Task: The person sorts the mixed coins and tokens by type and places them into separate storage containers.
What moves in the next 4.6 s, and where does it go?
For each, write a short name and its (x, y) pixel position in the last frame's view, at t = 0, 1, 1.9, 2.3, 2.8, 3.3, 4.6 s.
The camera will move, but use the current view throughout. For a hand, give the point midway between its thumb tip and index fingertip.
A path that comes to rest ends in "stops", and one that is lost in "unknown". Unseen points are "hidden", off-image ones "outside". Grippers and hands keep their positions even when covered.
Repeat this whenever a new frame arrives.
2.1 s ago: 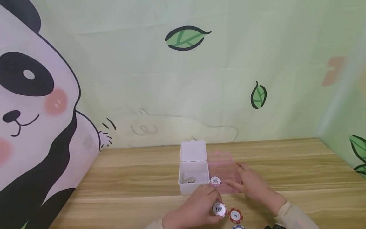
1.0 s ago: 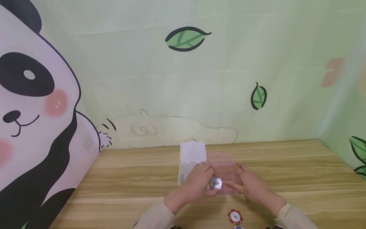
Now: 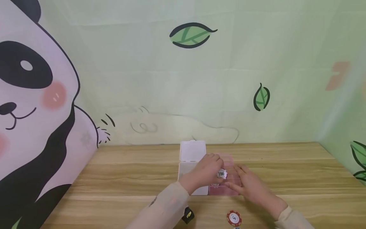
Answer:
left hand: (217, 170) (219, 168) (219, 167) (220, 173) (221, 187) (226, 197) (227, 209)

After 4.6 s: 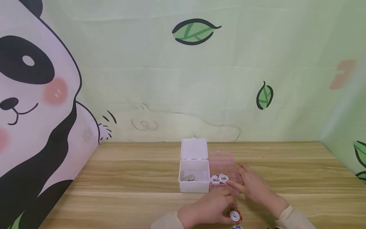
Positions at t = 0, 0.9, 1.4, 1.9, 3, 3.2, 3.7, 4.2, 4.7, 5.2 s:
red 5 poker chip: (235, 216) (234, 216) (234, 217) (234, 216) (234, 209) (232, 206) (227, 198) (221, 186) (219, 179) (220, 175)
left hand: (228, 207) (228, 209) (227, 209) (227, 208) (227, 201) (225, 197) (222, 191) (214, 181) (212, 173) (214, 170)

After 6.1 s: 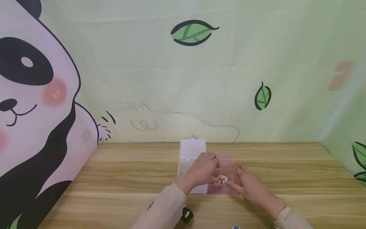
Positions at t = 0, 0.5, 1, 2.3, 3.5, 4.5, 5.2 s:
left hand: (213, 168) (215, 167) (217, 169) (223, 199) (228, 218) stops

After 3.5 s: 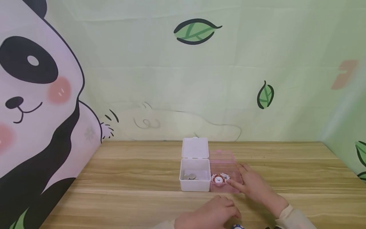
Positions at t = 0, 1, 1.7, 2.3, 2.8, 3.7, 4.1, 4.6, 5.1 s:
blue 10 poker chip: (238, 227) (239, 228) (238, 228) (238, 227) (236, 223) (233, 216) (229, 209) (226, 202) (220, 186)
left hand: (230, 216) (232, 218) (229, 218) (230, 218) (230, 214) (227, 208) (224, 202) (220, 195) (215, 181)

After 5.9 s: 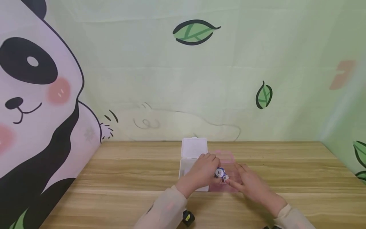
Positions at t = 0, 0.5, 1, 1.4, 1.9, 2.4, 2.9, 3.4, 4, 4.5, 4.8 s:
left hand: (214, 168) (214, 167) (217, 168) (220, 172) (220, 178) (221, 184) (228, 194) (236, 205) (240, 213) (244, 224) (244, 226)

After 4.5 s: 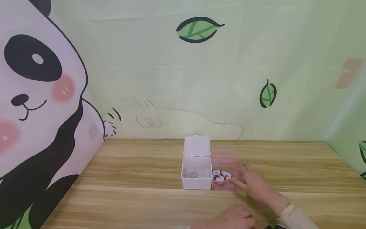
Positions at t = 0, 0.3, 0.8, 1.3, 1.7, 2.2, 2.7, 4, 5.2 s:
green 20 poker chip: hidden hidden hidden hidden hidden (251, 228) (251, 227) (233, 196) (220, 173)
left hand: (246, 223) (247, 225) (247, 223) (246, 223) (245, 220) (243, 217) (240, 215) (226, 189) (214, 170)

